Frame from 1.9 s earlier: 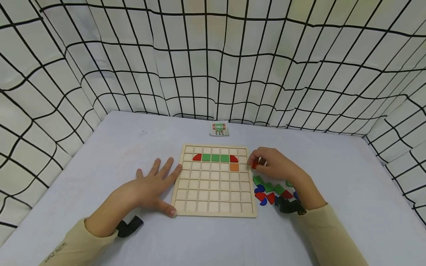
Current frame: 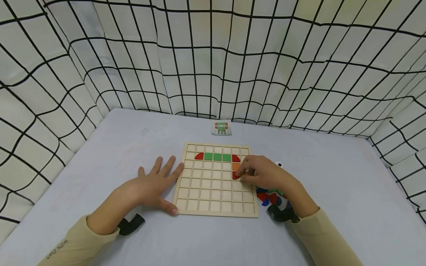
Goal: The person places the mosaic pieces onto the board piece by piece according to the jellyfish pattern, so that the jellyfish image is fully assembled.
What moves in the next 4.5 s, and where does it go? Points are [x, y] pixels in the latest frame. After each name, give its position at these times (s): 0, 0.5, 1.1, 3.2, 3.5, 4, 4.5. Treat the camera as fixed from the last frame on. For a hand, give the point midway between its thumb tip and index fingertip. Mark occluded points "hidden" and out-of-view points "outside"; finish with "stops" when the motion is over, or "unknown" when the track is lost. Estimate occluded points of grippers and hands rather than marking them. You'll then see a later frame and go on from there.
green square tile: [260, 180] [260, 180] [259, 180] [230, 173] [227, 171] [226, 175] [229, 170]
right hand: [230, 179] [241, 171] [251, 181] [225, 175] [223, 175] [222, 182] [215, 195]

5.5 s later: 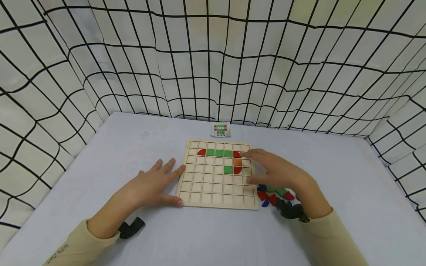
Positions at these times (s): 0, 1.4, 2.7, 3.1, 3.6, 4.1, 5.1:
green square tile: hidden [279, 171] [224, 161] [221, 168] stops
right hand: [236, 169] [271, 170] [217, 160] [213, 167] [212, 168] [216, 163] [255, 183]

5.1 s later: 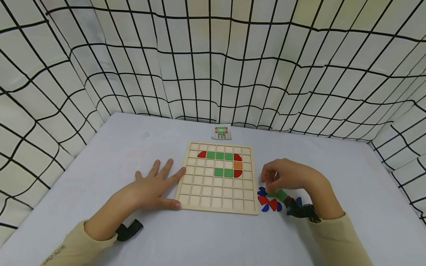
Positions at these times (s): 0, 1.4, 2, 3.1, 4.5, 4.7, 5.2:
green square tile: [271, 193] [269, 188] [239, 175] [207, 171] stops
right hand: [255, 187] [257, 188] [231, 174] [200, 169] [253, 198] stops

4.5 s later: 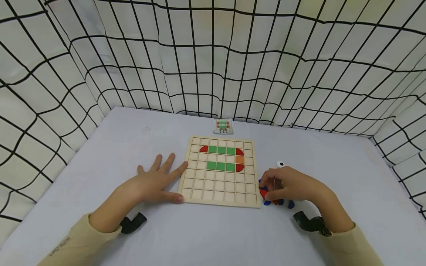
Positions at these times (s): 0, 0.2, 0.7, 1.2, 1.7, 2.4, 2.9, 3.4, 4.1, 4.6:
red quarter-circle tile: [263, 193] [264, 193] [263, 192] [263, 193] [263, 194] [262, 196] [263, 190] [249, 184] [217, 167] [205, 146]
right hand: [255, 193] [255, 195] [254, 194] [253, 195] [253, 195] [253, 195] [249, 197] [239, 187] [208, 165] [196, 149]

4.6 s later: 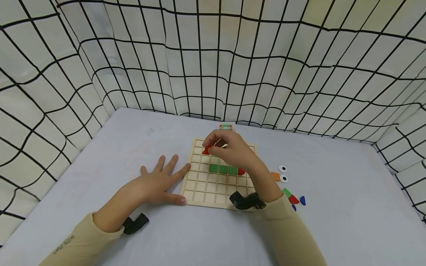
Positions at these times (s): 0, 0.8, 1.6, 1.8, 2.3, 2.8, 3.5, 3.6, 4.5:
red quarter-circle tile: [208, 149] [205, 168] stops
orange square tile: [276, 177] [276, 177] [276, 177] [276, 177] [276, 177] [276, 177] [275, 176] [275, 176] [242, 153]
right hand: [199, 150] [197, 166] [199, 172] [201, 170] [205, 167] [254, 156] [265, 175] [265, 176] [232, 151]

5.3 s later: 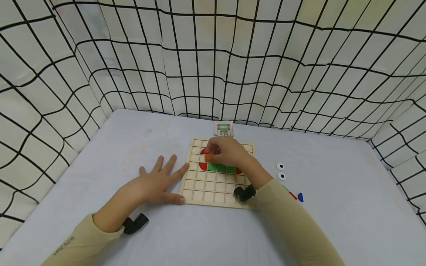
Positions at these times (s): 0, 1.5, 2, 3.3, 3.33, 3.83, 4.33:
round white eye tile: [280, 166] [280, 166] hidden [269, 168] [269, 168] [266, 172] [263, 174]
right hand: [199, 157] [258, 146] [267, 160] [259, 169] [259, 170] [255, 172] [256, 173]

